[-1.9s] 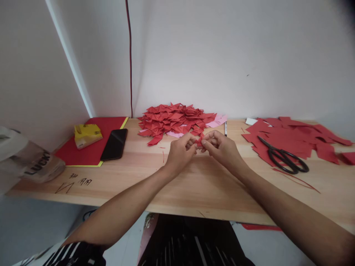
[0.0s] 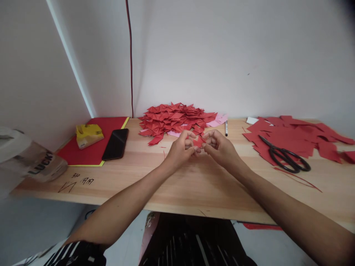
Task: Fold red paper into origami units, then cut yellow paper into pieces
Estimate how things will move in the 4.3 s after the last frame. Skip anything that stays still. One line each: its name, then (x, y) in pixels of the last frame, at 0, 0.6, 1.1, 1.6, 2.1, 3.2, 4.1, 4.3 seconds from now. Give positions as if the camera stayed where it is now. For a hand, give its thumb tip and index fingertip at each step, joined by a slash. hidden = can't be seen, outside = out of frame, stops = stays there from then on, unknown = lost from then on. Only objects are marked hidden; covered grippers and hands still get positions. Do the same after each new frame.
small folded red paper: (199, 142) (200, 141) (200, 141) (201, 147) (197, 144) (198, 148) stops
left hand: (199, 147)/(195, 139) (202, 148)/(198, 141) (199, 143)/(199, 143) (196, 143)/(198, 143) (194, 141)/(193, 140) (192, 143)/(194, 140) (197, 144)/(198, 144) (196, 144)/(198, 143)
right hand: (203, 146)/(204, 139) (204, 143)/(206, 136) (202, 144)/(201, 138) (200, 145)/(207, 148) (199, 144)/(199, 140) (199, 144)/(199, 142) (198, 144)/(200, 147) (200, 144)/(200, 147)

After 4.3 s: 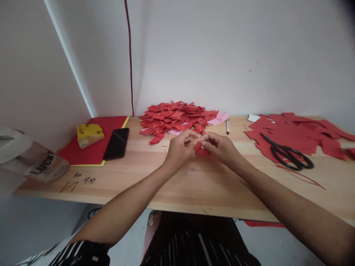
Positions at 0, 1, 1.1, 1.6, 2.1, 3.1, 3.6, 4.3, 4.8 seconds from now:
small folded red paper: (200, 148) (200, 148) (200, 147) (201, 139) (202, 140) (203, 139) (201, 138) (200, 135) (199, 136)
left hand: (197, 142)/(199, 141) (195, 143)/(198, 147) (194, 143)/(198, 146) (196, 139)/(198, 140) (199, 141)/(200, 144) (204, 144)/(204, 143) (202, 141)/(201, 142) (200, 140)/(199, 142) (198, 140)/(198, 141)
right hand: (201, 143)/(201, 145) (202, 143)/(201, 145) (202, 142)/(201, 144) (206, 136)/(204, 136) (203, 138)/(204, 137) (205, 138)/(206, 136) (204, 138)/(205, 137) (203, 138)/(202, 144) (201, 141)/(201, 144)

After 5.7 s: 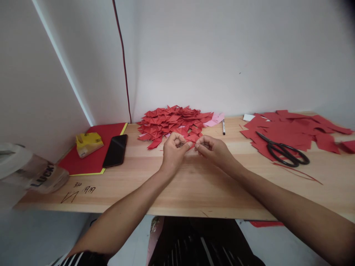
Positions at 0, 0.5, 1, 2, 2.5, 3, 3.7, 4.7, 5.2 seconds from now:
left hand: (193, 143)/(183, 142) (196, 145)/(191, 151) (195, 147)/(193, 152) (194, 146)/(188, 142) (193, 144)/(195, 148) (190, 145)/(190, 147) stops

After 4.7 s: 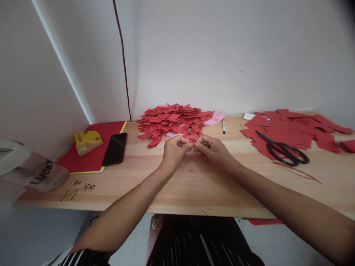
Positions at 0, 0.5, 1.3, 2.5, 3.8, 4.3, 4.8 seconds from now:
right hand: (195, 145)/(198, 149) (195, 145)/(198, 149) (197, 145)/(200, 149) (196, 144)/(196, 144) (198, 143)/(200, 142) (197, 144)/(200, 145) (197, 146)/(202, 152)

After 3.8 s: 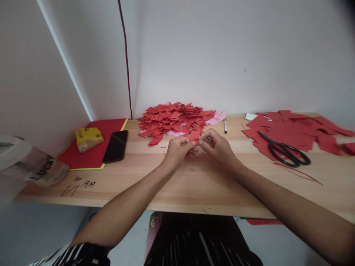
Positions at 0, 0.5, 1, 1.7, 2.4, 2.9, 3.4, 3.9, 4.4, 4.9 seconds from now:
left hand: (198, 142)/(194, 148) (197, 142)/(192, 148) (198, 143)/(193, 149) (195, 144)/(192, 152) (195, 143)/(189, 152) (195, 144)/(188, 140) (196, 144)/(192, 142) (196, 145)/(193, 143) (197, 147)/(194, 145) (195, 147)/(194, 146)
right hand: (199, 142)/(202, 141) (199, 143)/(202, 144) (198, 145)/(203, 151) (197, 146)/(203, 152) (195, 146)/(200, 152) (197, 144)/(204, 149) stops

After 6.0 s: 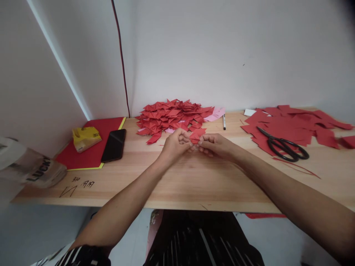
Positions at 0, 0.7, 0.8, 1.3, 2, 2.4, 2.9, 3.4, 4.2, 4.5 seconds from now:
left hand: (193, 145)/(188, 139) (192, 147)/(192, 147) (192, 148)/(192, 147) (193, 148)/(191, 146) (196, 147)/(192, 146) (194, 147)/(191, 146) (193, 146)/(191, 146) (196, 145)/(191, 146) (196, 143)/(189, 145) (195, 142)/(190, 144)

